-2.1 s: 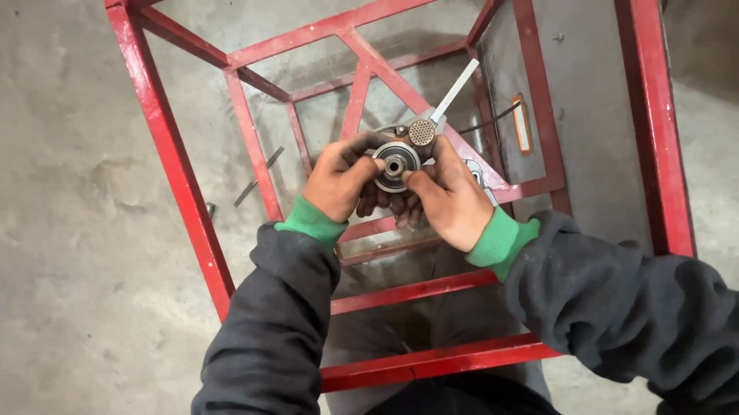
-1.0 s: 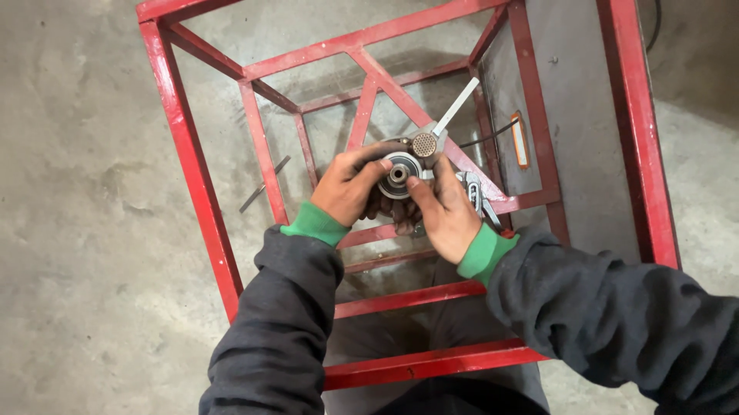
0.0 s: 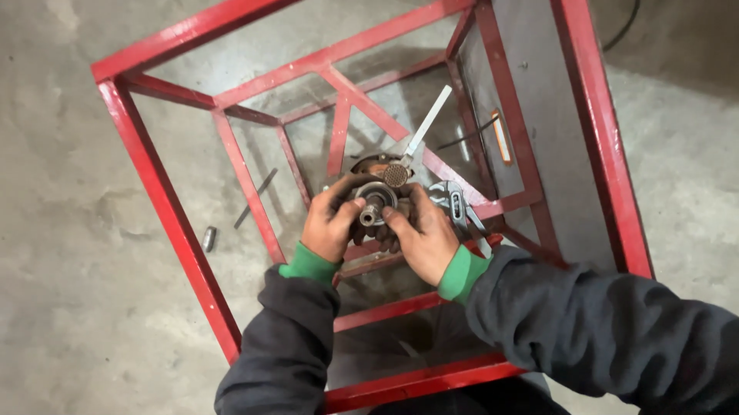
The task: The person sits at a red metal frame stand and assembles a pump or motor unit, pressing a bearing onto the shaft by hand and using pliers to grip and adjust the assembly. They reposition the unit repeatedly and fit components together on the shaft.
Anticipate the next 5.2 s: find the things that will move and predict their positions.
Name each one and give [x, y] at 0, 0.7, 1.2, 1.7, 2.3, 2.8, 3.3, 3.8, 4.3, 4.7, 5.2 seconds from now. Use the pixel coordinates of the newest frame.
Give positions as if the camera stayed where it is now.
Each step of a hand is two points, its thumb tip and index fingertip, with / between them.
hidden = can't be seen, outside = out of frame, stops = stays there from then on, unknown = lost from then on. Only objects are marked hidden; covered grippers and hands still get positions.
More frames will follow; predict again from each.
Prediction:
round metal bearing: [375, 203] [375, 203] [374, 204] [375, 204] [385, 198] [382, 197] [378, 202] [361, 205] [368, 204] stops
left hand: [360, 201]/[372, 182] [360, 197]/[370, 188] [360, 200]/[366, 189] [363, 209]/[368, 188] [371, 225]/[380, 187] [381, 218]/[376, 193] [376, 222]/[372, 191] [341, 207]/[354, 190] [348, 204]/[359, 188] stops
right hand: [386, 212]/[389, 201] [386, 208]/[388, 199] [386, 210]/[383, 202] [386, 210]/[385, 201] [393, 207]/[387, 192] [383, 208]/[382, 193] [382, 212]/[375, 197] [383, 216]/[383, 206] [384, 214]/[385, 208] [383, 215]/[384, 209] [386, 217]/[380, 214]

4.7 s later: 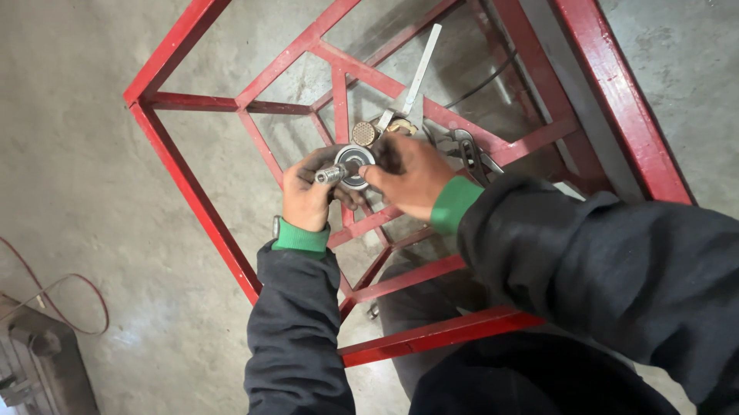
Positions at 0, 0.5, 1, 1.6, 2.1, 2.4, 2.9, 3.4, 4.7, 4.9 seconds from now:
right hand: [363, 175]/[369, 169] [364, 176]/[366, 175] [365, 176]/[373, 173] [369, 185]/[384, 177] [375, 196]/[375, 183] [382, 194]/[377, 180] [372, 176]/[381, 169] [371, 175]/[380, 180] [367, 182]/[385, 183] [369, 180]/[386, 181]

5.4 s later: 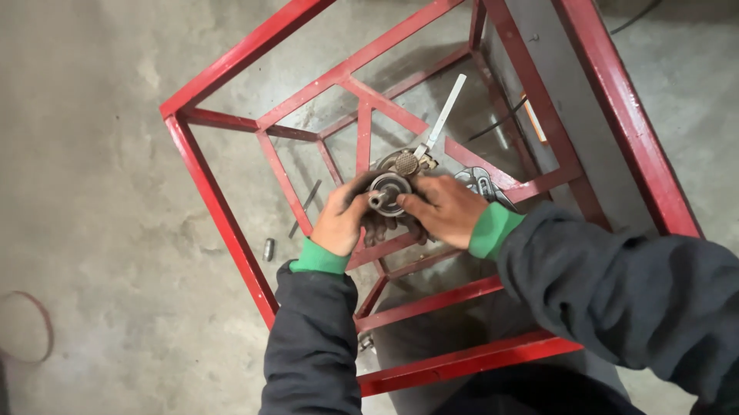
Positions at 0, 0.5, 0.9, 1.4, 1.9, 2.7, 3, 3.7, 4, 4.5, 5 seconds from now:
round metal bearing: [390, 194] [383, 189] [394, 190] [402, 197] [402, 205] [401, 203] [403, 203] [406, 205] [403, 206] [405, 202] [409, 200]
left hand: [373, 193]/[388, 176] [366, 200]/[383, 164] [372, 206]/[382, 188] [384, 203]/[395, 194] [383, 202]/[402, 182] [384, 204]/[400, 188] [388, 208]/[404, 192] [390, 207]/[406, 187] [389, 207]/[406, 189] [390, 201]/[406, 184] [391, 203]/[403, 192]
right hand: [400, 201]/[405, 206] [394, 194]/[391, 205] [417, 181]/[422, 191] [412, 193]/[415, 216] [414, 205]/[415, 217] [423, 195]/[426, 212] [418, 200]/[418, 213] [420, 202]/[424, 206] [413, 207]/[411, 211] [416, 205]/[411, 209] [419, 195]/[416, 203]

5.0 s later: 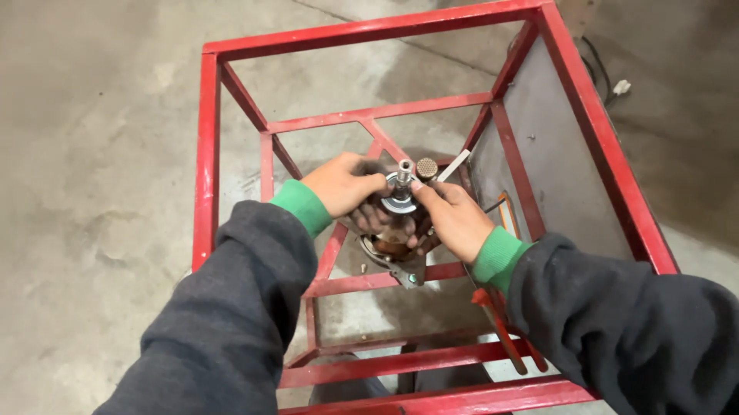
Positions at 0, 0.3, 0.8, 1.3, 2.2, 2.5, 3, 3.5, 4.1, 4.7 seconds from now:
left hand: [385, 183]/[394, 189] [390, 172]/[407, 171] [390, 163]/[394, 189] [378, 179]/[391, 188] [386, 180]/[395, 187] [388, 179]/[395, 188] [382, 191]/[407, 181] [384, 198]/[408, 176] [378, 193]/[398, 178] [378, 192]/[396, 180]
right hand: [417, 185]/[404, 203] [415, 187]/[402, 205] [409, 192]/[397, 211] [410, 191]/[396, 205] [415, 189]/[402, 206] [414, 189]/[402, 206] [411, 197]/[404, 210] [407, 202]/[398, 206] [409, 200]/[400, 209] [410, 208]/[404, 211]

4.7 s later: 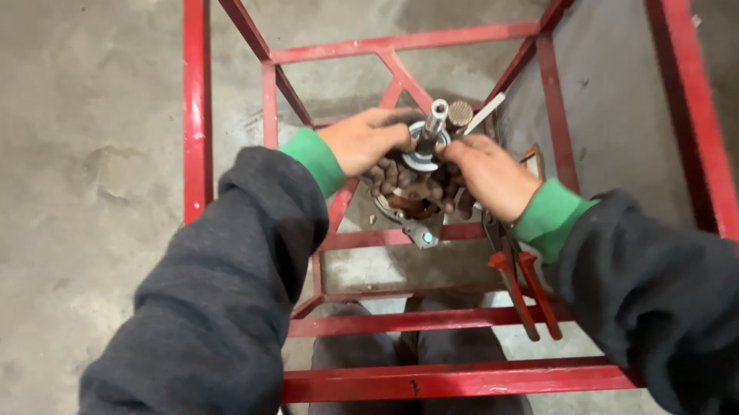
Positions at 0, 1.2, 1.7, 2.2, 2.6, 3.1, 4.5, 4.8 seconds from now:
round metal bearing: [426, 146] [422, 134] [421, 131] [419, 130] [421, 130] [422, 139] [425, 133] [425, 144]
left hand: [410, 136]/[430, 121] [416, 143]/[426, 112] [412, 142]/[421, 111] [411, 141]/[420, 110] [410, 138]/[421, 112] [401, 115]/[419, 126] [409, 131]/[427, 115] [396, 109]/[424, 133]
right hand: [447, 156]/[438, 159] [436, 140]/[429, 150] [430, 142]/[426, 148] [430, 140]/[432, 150] [433, 141]/[434, 151] [452, 140]/[430, 163] [436, 144]/[425, 154] [448, 140]/[433, 160]

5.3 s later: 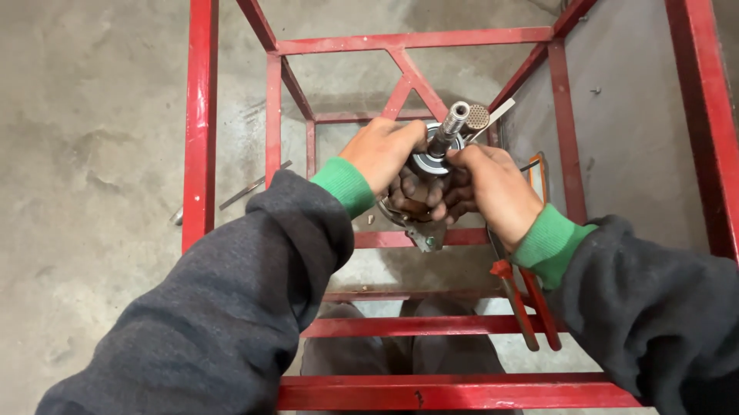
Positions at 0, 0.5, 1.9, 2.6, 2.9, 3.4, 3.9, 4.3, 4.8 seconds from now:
left hand: [422, 130]/[426, 161] [421, 133]/[426, 169] [417, 133]/[427, 149] [418, 131]/[429, 154] [425, 153]/[443, 158] [424, 152]/[448, 152] [425, 153]/[445, 159] [424, 151]/[447, 148] [428, 157]/[448, 145]

